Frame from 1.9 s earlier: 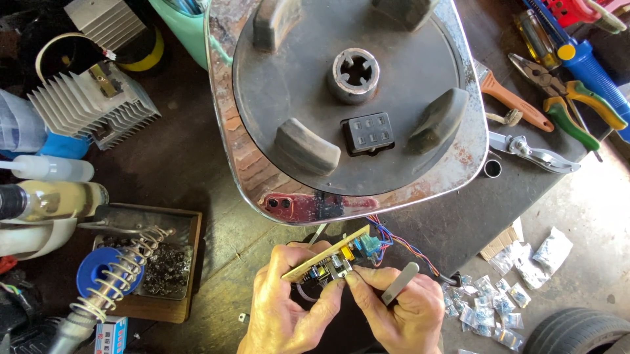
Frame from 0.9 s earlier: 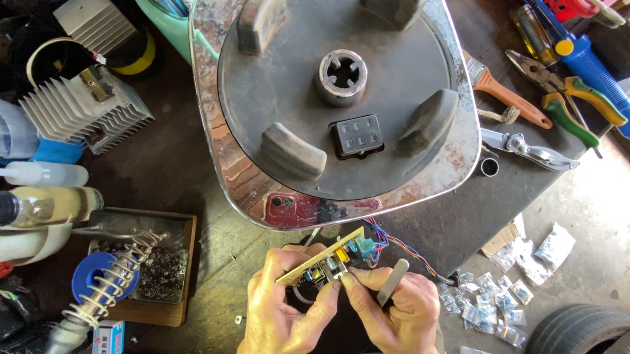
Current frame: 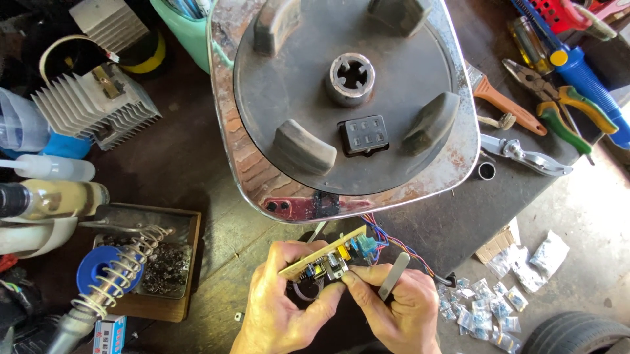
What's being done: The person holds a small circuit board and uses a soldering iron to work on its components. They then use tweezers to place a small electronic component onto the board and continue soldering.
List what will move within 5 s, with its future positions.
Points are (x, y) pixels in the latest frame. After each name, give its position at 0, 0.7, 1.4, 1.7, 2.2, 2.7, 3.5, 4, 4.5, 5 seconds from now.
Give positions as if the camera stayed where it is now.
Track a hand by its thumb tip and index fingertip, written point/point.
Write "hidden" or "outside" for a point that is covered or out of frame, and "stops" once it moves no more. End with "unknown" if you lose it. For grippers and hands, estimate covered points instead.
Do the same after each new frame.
small yellow circuit board with wires: (326, 257) (328, 253) (322, 255) (321, 254) (328, 267) (314, 274) (326, 248) stops
metal tweezers: (390, 281) (392, 283) (388, 282) (387, 294) (402, 293) (385, 294) outside outside outside outside
small three-legged transistor: (338, 269) (341, 267) (333, 275) (331, 272) (342, 277) (328, 277) (322, 274) (332, 340) (281, 328) (266, 306)
left hand: (337, 286)/(319, 254) (340, 280)/(319, 245) (311, 282)/(312, 260) (296, 279)/(297, 257) (301, 276)/(301, 247) (310, 269)/(317, 234) (288, 282)/(299, 251) outside/(339, 349) (270, 330)/(289, 315) (259, 314)/(274, 302)
right hand: (347, 276)/(351, 276) (355, 275)/(352, 270) (346, 279)/(349, 280) (343, 280)/(344, 273) (352, 285)/(354, 279) (339, 282)/(343, 279) (340, 290)/(329, 285) outside/(342, 348) outside outside

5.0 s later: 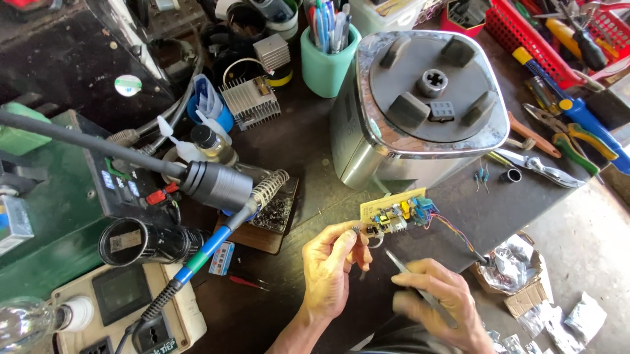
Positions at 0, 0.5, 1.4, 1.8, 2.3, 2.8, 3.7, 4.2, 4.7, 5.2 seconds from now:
metal tweezers: (421, 289) (458, 271) (443, 265) (435, 263) (411, 252) (401, 255) (402, 262) (402, 266) stops
small three-legged transistor: (358, 229) (374, 243) (403, 269) (381, 240) (386, 248) (392, 255) (396, 262) stops
left hand: (353, 234)/(364, 227) (403, 301)/(412, 296) (400, 270)/(408, 267) (376, 244)/(384, 245) (380, 249)/(389, 251) (384, 252)/(393, 259) (392, 261)/(392, 269) stops
right hand: (396, 303)/(394, 279) (508, 305)/(452, 259) (440, 278)/(451, 241) (431, 267)/(423, 245) (408, 253)/(405, 240) (406, 255)/(400, 242) (401, 263)/(400, 253) (400, 262)/(398, 257) (407, 257)/(401, 257) (406, 259)/(400, 256)

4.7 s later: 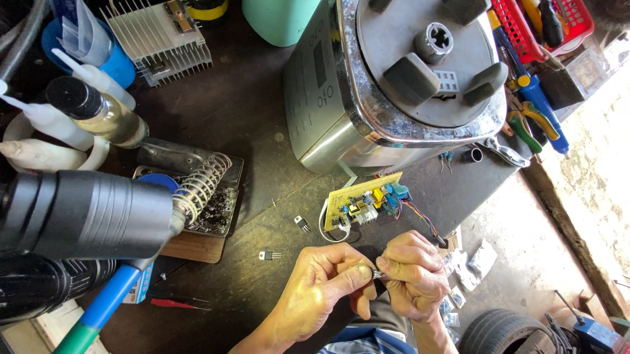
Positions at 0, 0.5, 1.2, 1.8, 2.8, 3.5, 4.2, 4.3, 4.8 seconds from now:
metal tweezers: (382, 275) (384, 273) (381, 267) (380, 272) (380, 275) (390, 273) (399, 271) (400, 272) (403, 275)
small three-legged transistor: (375, 274) (376, 271) (375, 268) (375, 274) (375, 277) (370, 262) stops
right hand: (384, 262)/(378, 264) (383, 263)/(376, 261) (382, 269)/(376, 252) (384, 266)/(377, 260) (384, 265)/(375, 263) (389, 260)/(386, 251) (379, 266)/(376, 258) stops

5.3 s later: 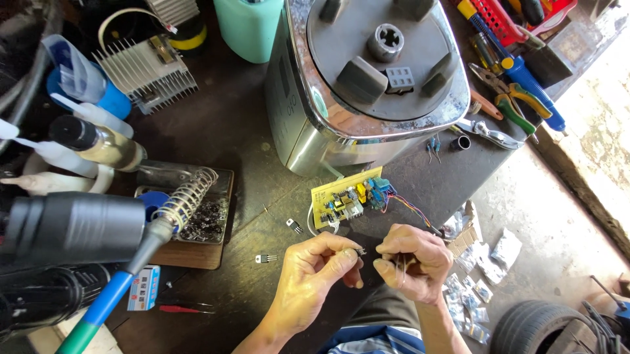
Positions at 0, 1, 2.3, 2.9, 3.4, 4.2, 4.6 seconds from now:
metal tweezers: (403, 264) (396, 279) (399, 300) (407, 307) (417, 283) (418, 250) (390, 216)
small three-legged transistor: (360, 252) (350, 256) (350, 252) (353, 253) (379, 234) (383, 210) (382, 204)
left hand: (356, 255)/(360, 259) (346, 262)/(350, 247) (343, 255)/(350, 239) (344, 256)/(353, 242) (350, 260)/(344, 246) (365, 223)/(338, 187) (360, 224)/(335, 190)
right hand: (376, 261)/(379, 251) (391, 291)/(407, 273) (392, 300)/(383, 289) (397, 301)/(389, 294) (403, 284)/(398, 277) (411, 248)/(400, 244) (402, 246)/(398, 243)

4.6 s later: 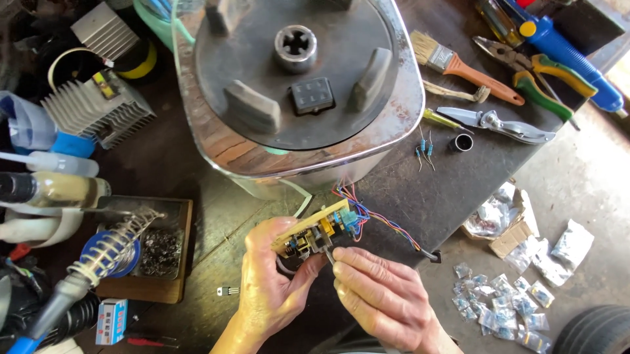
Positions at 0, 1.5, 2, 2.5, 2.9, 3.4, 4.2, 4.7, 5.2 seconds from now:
right hand: (343, 299)/(340, 293) (331, 295)/(332, 287) (331, 291)/(333, 286) (333, 290)/(334, 285) (329, 286)/(330, 282) (329, 283)/(332, 281) (331, 283)/(330, 280) stops

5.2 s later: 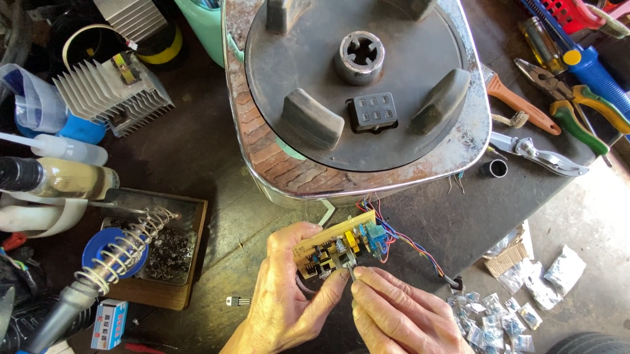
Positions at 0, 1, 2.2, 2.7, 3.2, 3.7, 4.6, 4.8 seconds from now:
small yellow circuit board with wires: (338, 243) (336, 246) (360, 261) (356, 263) (356, 262) (358, 262) (358, 268) (356, 271)
metal tweezers: (352, 275) (351, 276) (380, 318) (379, 314) (378, 316) (374, 318) (422, 322) (468, 315)
small three-legged transistor: (348, 260) (346, 261) (350, 278) (348, 277) (348, 277) (349, 278) (348, 282) (346, 285)
left hand: (344, 275)/(312, 230) (341, 273)/(313, 234) (346, 286)/(336, 279) (344, 285)/(331, 277) (339, 284)/(332, 277) (339, 283)/(334, 280) (346, 290)/(330, 282) (342, 288)/(330, 285)
right hand: (356, 311)/(355, 308) (354, 311)/(354, 307) (363, 300)/(361, 283) (361, 299)/(358, 282) (356, 301)/(357, 282) (356, 300)/(357, 282) (399, 309)/(393, 304) (443, 320)/(417, 303)

